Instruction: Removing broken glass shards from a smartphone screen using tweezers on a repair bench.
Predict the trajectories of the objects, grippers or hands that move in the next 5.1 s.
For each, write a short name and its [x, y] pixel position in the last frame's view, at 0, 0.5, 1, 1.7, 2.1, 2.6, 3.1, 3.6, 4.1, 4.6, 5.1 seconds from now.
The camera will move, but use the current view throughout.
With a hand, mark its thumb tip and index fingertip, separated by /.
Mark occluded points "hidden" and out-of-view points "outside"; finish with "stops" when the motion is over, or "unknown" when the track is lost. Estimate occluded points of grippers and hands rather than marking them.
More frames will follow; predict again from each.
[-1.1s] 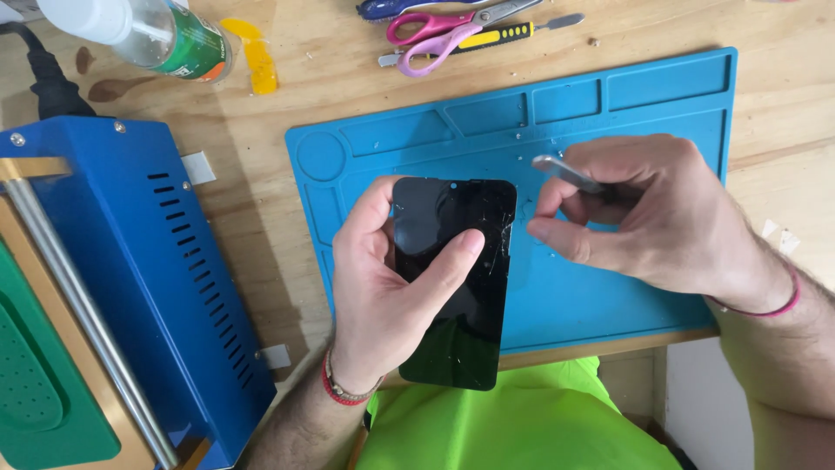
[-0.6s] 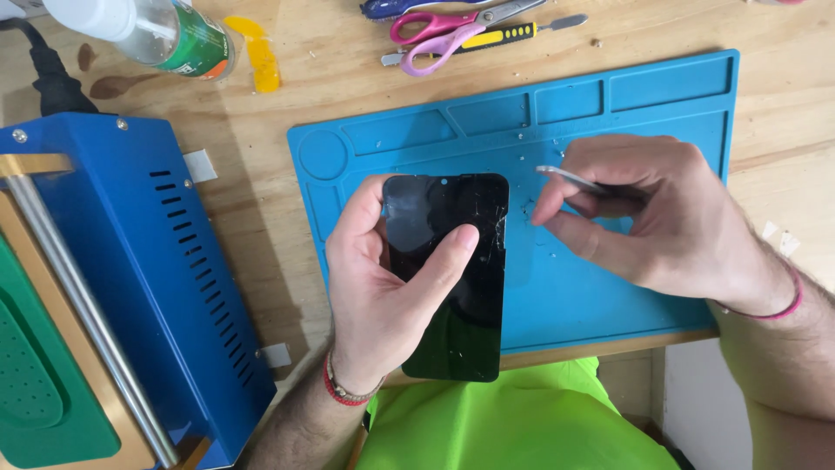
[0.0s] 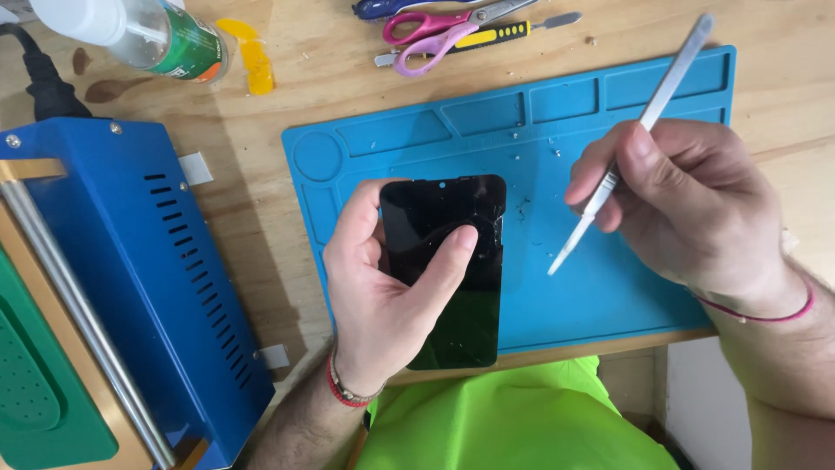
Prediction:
cracked black smartphone screen: [445, 273] [446, 277] [455, 279] [459, 283] [460, 284] [460, 284] [463, 284] [462, 284] [465, 284] [475, 290] [479, 295]
silver metal scalpel: [633, 145] [608, 141] [609, 141] [601, 148] [598, 150] [595, 155] [593, 155] [587, 155] [588, 153] [589, 162] [587, 167]
left hand: [470, 228]/[436, 213] [475, 231]/[441, 212] [482, 235]/[450, 213] [489, 242]/[457, 219] [488, 242]/[456, 219] [489, 244]/[457, 222] [492, 242]/[457, 221] [491, 241]/[457, 221] [492, 238]/[458, 221] [505, 247]/[473, 226] [513, 255]/[483, 232]
right hand: [635, 141]/[582, 187] [549, 207]/[547, 195] [538, 230]/[549, 199] [535, 243]/[543, 220] [536, 248]/[541, 222] [534, 249]/[540, 227] [537, 250]/[540, 226] [531, 247]/[537, 226] [532, 247]/[538, 223] [546, 252]/[552, 231] [554, 259]/[557, 236]

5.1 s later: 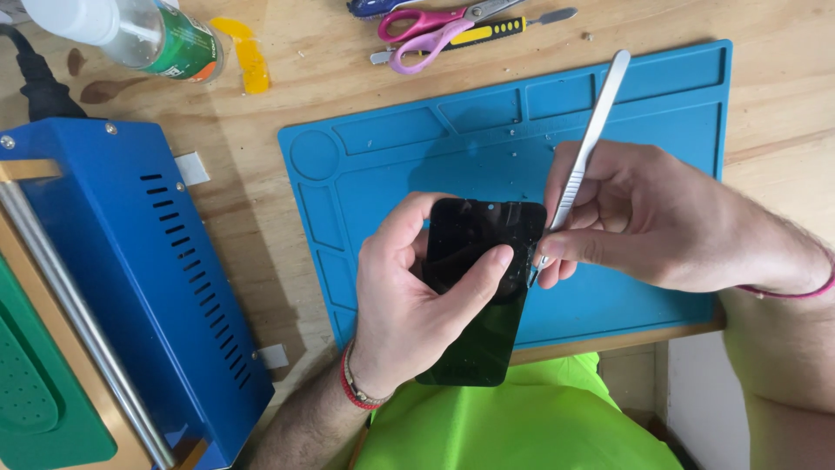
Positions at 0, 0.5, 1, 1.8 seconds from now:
cracked black smartphone screen: [475, 291] [426, 269] [450, 273] [454, 282]
silver metal scalpel: [582, 162] [586, 164] [572, 240] [549, 211]
left hand: [508, 250]/[478, 228] [445, 218]/[405, 205] [475, 242]/[426, 220] [482, 237]/[442, 221]
right hand: [549, 255]/[553, 231] [556, 257]/[556, 245] [511, 279]/[510, 243] [514, 259]/[535, 271]

